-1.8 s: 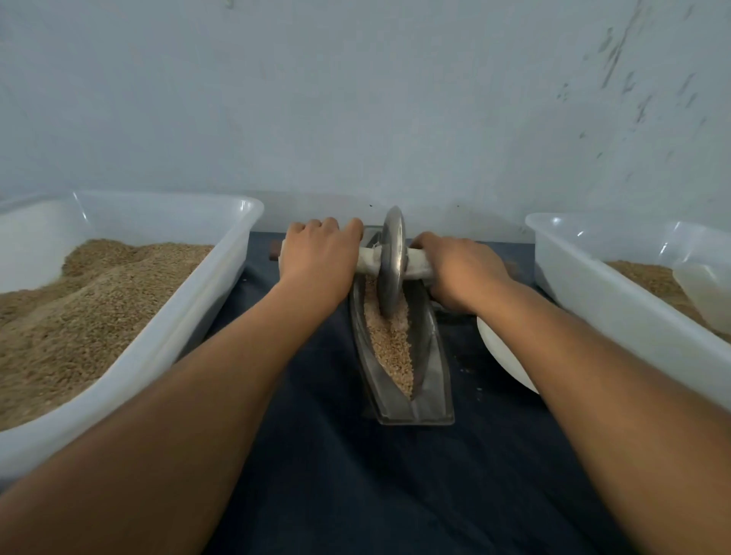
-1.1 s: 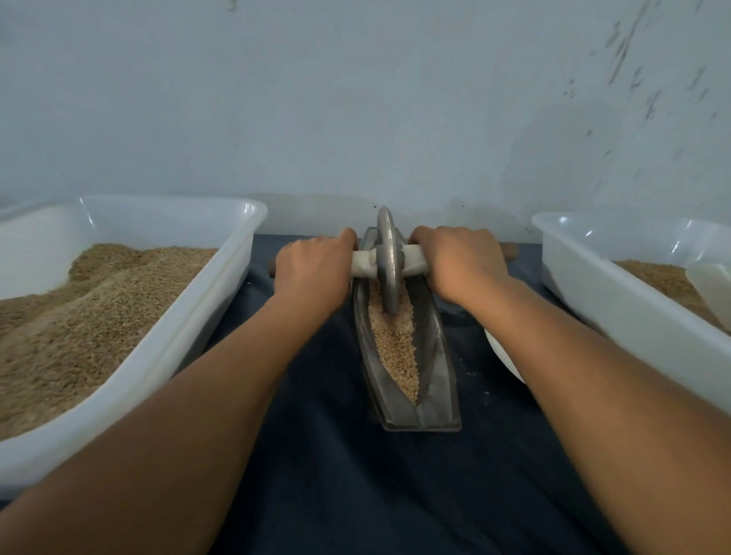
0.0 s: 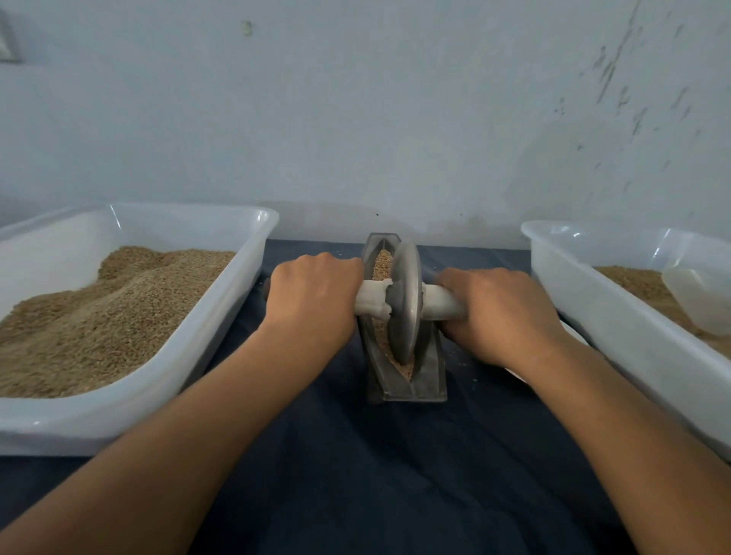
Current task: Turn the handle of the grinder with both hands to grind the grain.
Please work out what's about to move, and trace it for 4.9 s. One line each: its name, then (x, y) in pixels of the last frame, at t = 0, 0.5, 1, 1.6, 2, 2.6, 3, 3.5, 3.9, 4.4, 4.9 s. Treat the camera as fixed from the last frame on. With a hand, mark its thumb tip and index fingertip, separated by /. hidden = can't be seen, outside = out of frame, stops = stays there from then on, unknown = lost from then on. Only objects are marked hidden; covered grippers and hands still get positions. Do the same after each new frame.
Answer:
metal grinding wheel with wooden axle handle: (407, 301) (408, 300) (398, 285) (398, 260) (395, 255) (394, 290) (401, 302) (394, 274) (396, 258) (397, 273) (395, 300)
left hand: (337, 303)/(348, 281) (348, 296)/(361, 270) (345, 280)/(354, 264) (349, 277)/(366, 217) (349, 276)/(364, 226) (335, 296)/(344, 273) (348, 309)/(353, 293) (348, 285)/(364, 225) (352, 271)/(373, 216) (350, 283)/(361, 256) (343, 306)/(347, 306)
right hand: (441, 310)/(443, 291) (447, 314)/(435, 280) (444, 294)/(432, 280) (434, 294)/(420, 236) (423, 285)/(415, 237) (442, 300)/(426, 286) (447, 318)/(439, 311) (427, 279)/(412, 244) (420, 252)/(413, 253) (417, 273)/(406, 269) (428, 295)/(412, 290)

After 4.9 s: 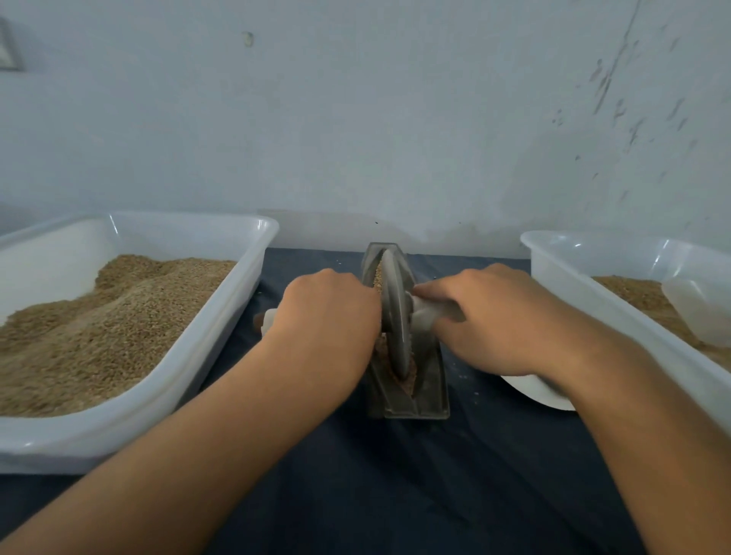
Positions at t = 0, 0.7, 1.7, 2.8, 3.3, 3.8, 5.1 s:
metal grinding wheel with wooden axle handle: (396, 312) (392, 281) (400, 298) (396, 268) (391, 272) (404, 308) (393, 264)
left hand: (343, 318)/(348, 319) (347, 289)/(365, 239) (340, 293)/(348, 284) (351, 279)/(373, 242) (343, 278)/(355, 255) (340, 304)/(352, 291) (345, 273)/(369, 235)
right hand: (430, 308)/(413, 302) (414, 267)/(409, 250) (425, 285)/(408, 276) (418, 247)/(414, 261) (414, 247)/(417, 274) (431, 292)/(413, 296) (415, 244)/(419, 261)

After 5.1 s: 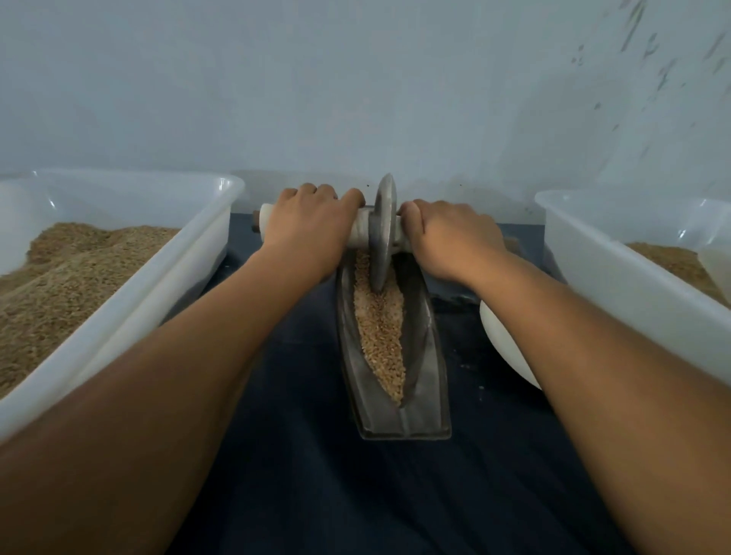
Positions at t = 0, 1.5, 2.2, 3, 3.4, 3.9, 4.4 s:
metal grinding wheel with wooden axle handle: (383, 231) (389, 263) (375, 234) (382, 283) (378, 295) (384, 259) (385, 233)
left hand: (325, 243)/(353, 196) (313, 268)/(336, 208) (326, 257)/(341, 209) (305, 296)/(314, 287) (292, 318)/(307, 309) (318, 273)/(345, 229) (324, 253)/(353, 201)
right hand: (408, 206)/(414, 227) (412, 231)/(419, 260) (401, 198)/(405, 219) (417, 250)/(436, 297) (417, 249)/(430, 291) (407, 227)/(413, 264) (409, 204)/(412, 231)

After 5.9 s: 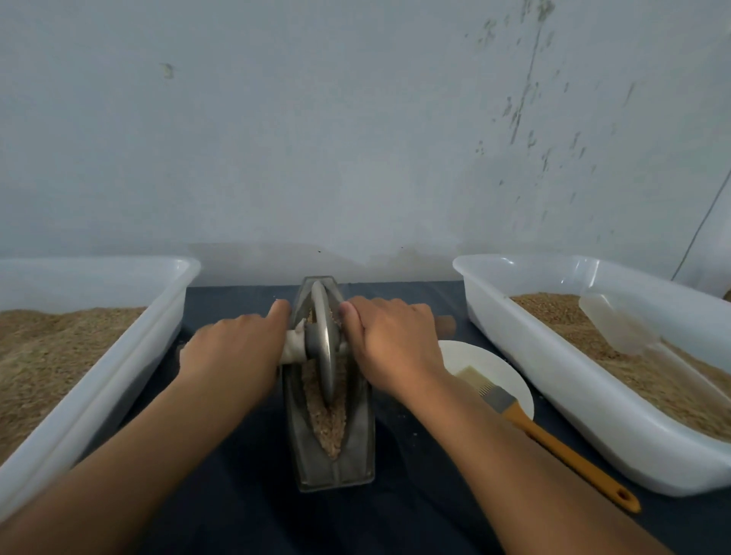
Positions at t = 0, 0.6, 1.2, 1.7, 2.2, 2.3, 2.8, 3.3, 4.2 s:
metal grinding wheel with wooden axle handle: (323, 340) (323, 309) (324, 329) (322, 360) (321, 339) (320, 333) (314, 314) (327, 339) (326, 331)
left hand: (270, 351)/(282, 311) (288, 311)/(298, 267) (291, 330)/(305, 294) (290, 369)/(297, 321) (290, 340)/(305, 288) (293, 333)/(306, 282) (290, 317)/(297, 280) (287, 344)/(303, 294) (291, 332)/(303, 287)
right hand: (346, 299)/(350, 324) (341, 274)/(344, 288) (347, 295)/(349, 307) (349, 312)/(363, 339) (343, 295)/(349, 309) (343, 289)/(346, 300) (337, 269)/(344, 282) (349, 297)/(352, 323) (341, 290)/(348, 314)

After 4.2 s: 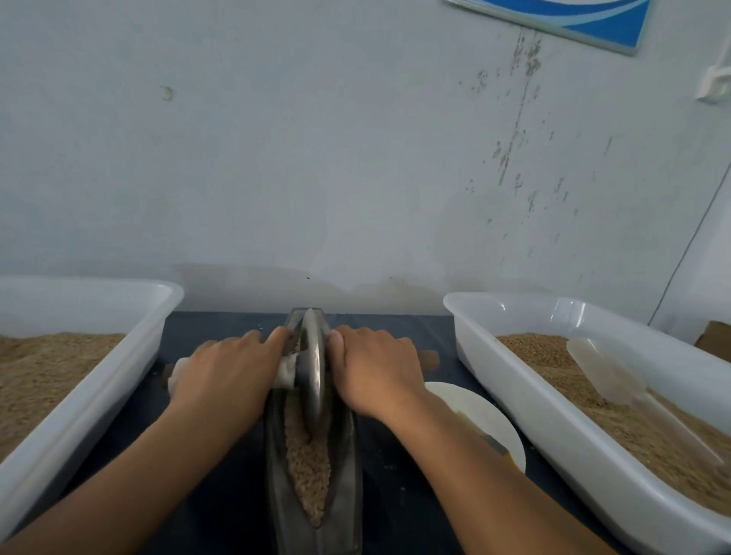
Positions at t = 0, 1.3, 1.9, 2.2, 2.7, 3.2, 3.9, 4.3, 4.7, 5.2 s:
metal grinding wheel with wooden axle handle: (313, 370) (313, 397) (309, 362) (312, 348) (317, 369) (313, 397) (317, 407) (315, 387) (311, 361) (318, 348)
left hand: (276, 369)/(291, 322) (264, 396)/(294, 339) (277, 358)/(294, 306) (273, 349)/(291, 306) (265, 367)/(285, 324) (246, 403)/(280, 352) (255, 420)/(284, 355) (253, 403)/(277, 335) (262, 371)/(279, 319) (263, 354)/(287, 309)
right hand: (332, 328)/(336, 352) (340, 350)/(355, 391) (326, 325)/(326, 340) (328, 320)/(332, 329) (334, 330)/(339, 357) (334, 359)/(342, 384) (340, 347)/(357, 385) (337, 358)/(346, 359) (335, 322)/(339, 338) (349, 320)/(350, 333)

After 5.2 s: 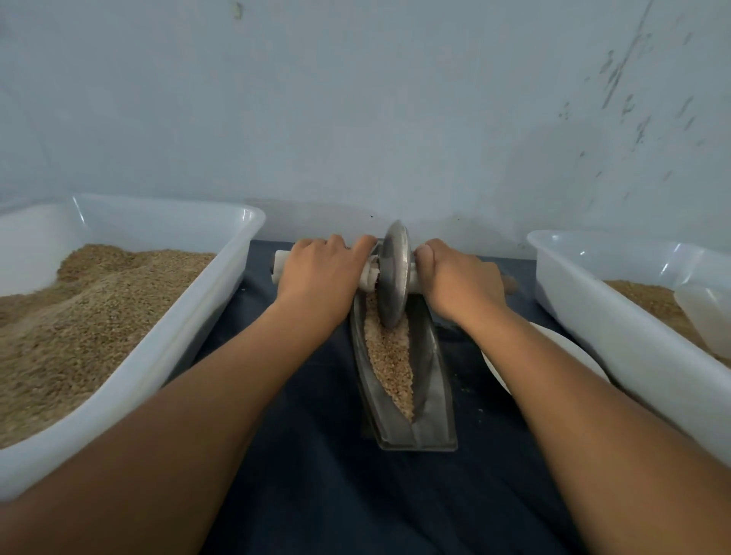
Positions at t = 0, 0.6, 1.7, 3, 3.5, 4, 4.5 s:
metal grinding wheel with wooden axle handle: (394, 275) (395, 304) (394, 282) (396, 303) (407, 322) stops
left hand: (341, 277)/(365, 234) (334, 302)/(348, 265) (343, 274)/(363, 227) (334, 305)/(355, 259) (338, 315)/(358, 276) (334, 309)/(344, 276) (345, 316)/(376, 260)
right hand: (427, 248)/(427, 263) (434, 274)/(433, 294) (423, 250)/(416, 259) (436, 273)/(438, 305) (458, 277)/(477, 317) (451, 279)/(442, 286) (448, 277)/(439, 287)

